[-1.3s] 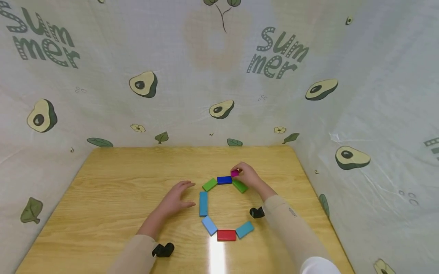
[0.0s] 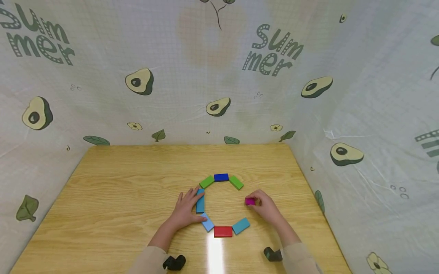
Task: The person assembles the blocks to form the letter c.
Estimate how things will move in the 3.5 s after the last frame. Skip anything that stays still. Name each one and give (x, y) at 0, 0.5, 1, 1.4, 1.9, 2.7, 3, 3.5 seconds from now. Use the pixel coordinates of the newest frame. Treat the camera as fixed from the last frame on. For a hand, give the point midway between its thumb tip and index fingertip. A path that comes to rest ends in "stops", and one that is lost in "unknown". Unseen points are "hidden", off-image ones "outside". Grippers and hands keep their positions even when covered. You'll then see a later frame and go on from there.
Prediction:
small magenta square block: (250, 202) (251, 207) (252, 211) (252, 212) (252, 213) stops
right hand: (249, 205) (250, 211) (251, 215) (251, 216) (252, 215) (250, 218) stops

